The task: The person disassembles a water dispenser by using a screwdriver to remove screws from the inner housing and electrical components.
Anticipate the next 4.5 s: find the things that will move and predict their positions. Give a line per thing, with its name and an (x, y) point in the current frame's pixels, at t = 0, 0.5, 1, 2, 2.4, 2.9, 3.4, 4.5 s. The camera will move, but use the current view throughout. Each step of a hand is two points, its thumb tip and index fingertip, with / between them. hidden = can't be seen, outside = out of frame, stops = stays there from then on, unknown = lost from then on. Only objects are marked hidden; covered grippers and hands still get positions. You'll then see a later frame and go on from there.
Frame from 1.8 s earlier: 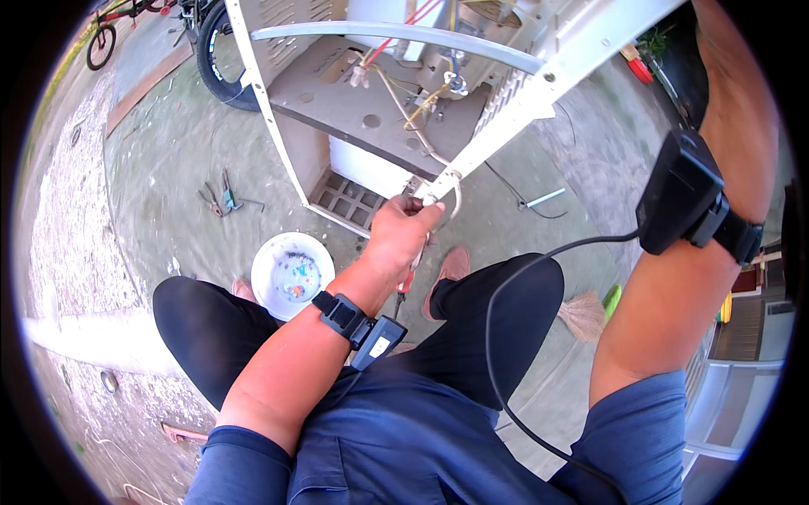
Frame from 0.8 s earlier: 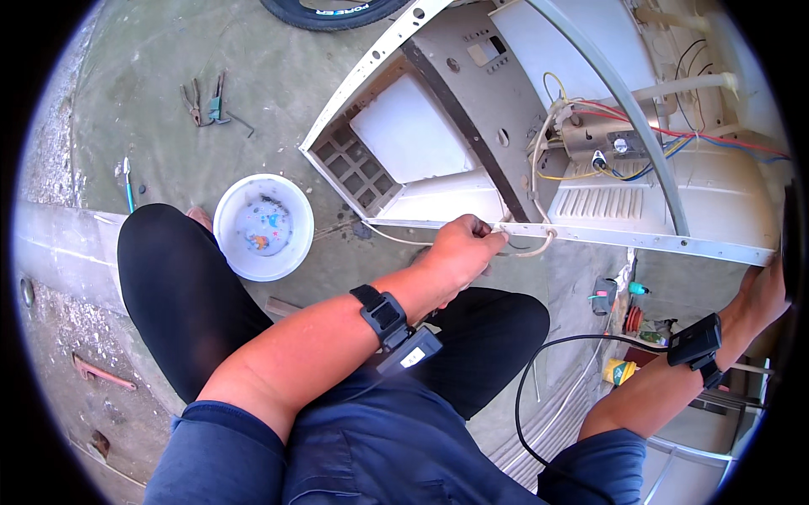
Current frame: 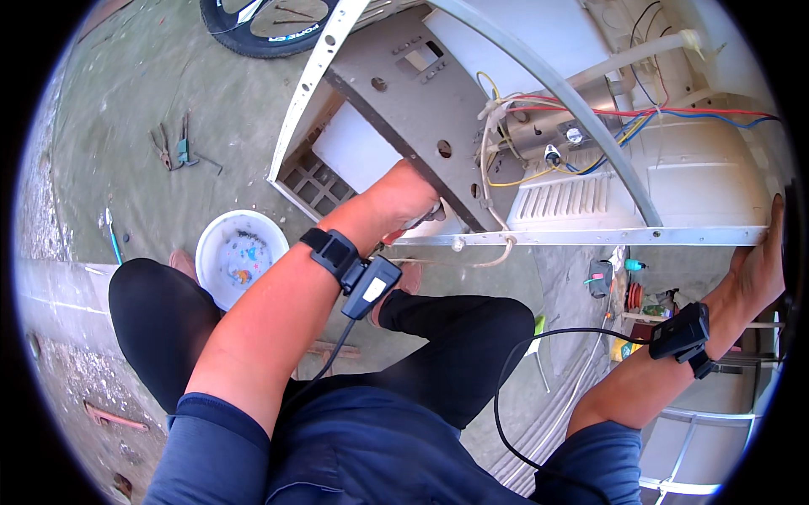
white water dispenser: (531, 133) (532, 140) (536, 145) (553, 169) (562, 175) (563, 170) (565, 170) (530, 134)
stars-and-stripes screwdriver: (399, 231) (408, 227) (412, 227) (408, 301) (412, 303) (412, 304) (401, 297) (406, 241)
white power cord: (503, 258) (502, 260) (499, 262) (480, 242) (480, 244) (479, 243) (474, 239) (512, 268)
left hand: (461, 181)/(461, 187) (466, 177)/(468, 173) (463, 180)/(465, 172) (443, 228)/(446, 246) (451, 233)/(446, 249) (447, 230)/(445, 249) (445, 229)/(439, 244) (461, 189)/(464, 188)

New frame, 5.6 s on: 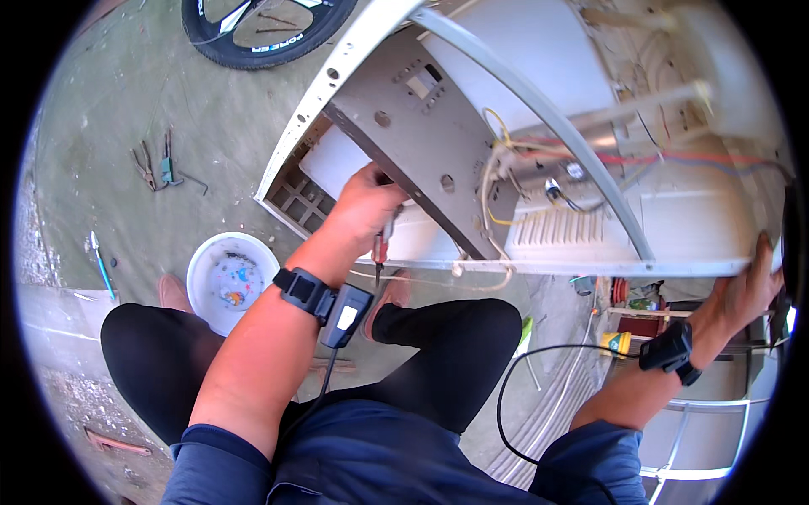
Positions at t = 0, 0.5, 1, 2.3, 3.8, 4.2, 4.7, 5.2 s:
white water dispenser: (518, 151) (546, 185) (557, 224) (562, 205) (631, 225) (635, 232) (630, 223) (633, 217)
stars-and-stripes screwdriver: (380, 246) (344, 307) (306, 265) (334, 202) (598, 350) (580, 339) (604, 361) (581, 348)
white power cord: (504, 282) (507, 306) stops
left hand: (412, 187)/(411, 176) (346, 249)/(345, 221) (243, 210)/(231, 185) (277, 211)/(289, 199) (544, 377)/(581, 409) (511, 383)/(553, 410) (548, 393)/(602, 393) (571, 392)/(539, 353)
right hand: (763, 237)/(775, 226) (754, 216)/(780, 190) (753, 204)/(779, 177) (751, 202)/(775, 175) (754, 206)/(780, 179) unknown

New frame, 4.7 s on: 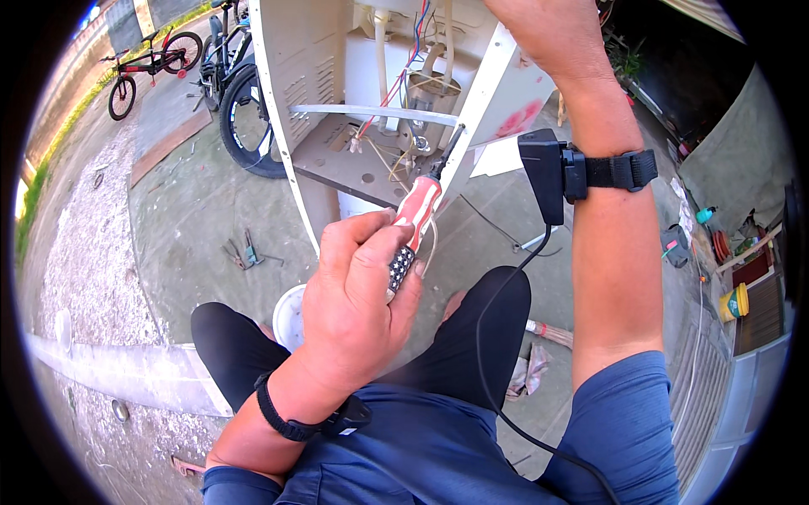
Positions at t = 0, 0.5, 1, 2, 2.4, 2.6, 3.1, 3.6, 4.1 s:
stars-and-stripes screwdriver: (421, 206) (416, 213) (422, 219) (424, 217) (429, 219) (432, 222) (433, 223) (433, 223) (419, 212)
left hand: (410, 263)/(404, 223) (390, 238)/(398, 235) (394, 220)/(412, 224) (417, 226)/(409, 214) (430, 230)/(420, 221) (419, 222)/(428, 224) (414, 217)/(433, 223) (414, 206)/(432, 214) (433, 223)/(396, 195)

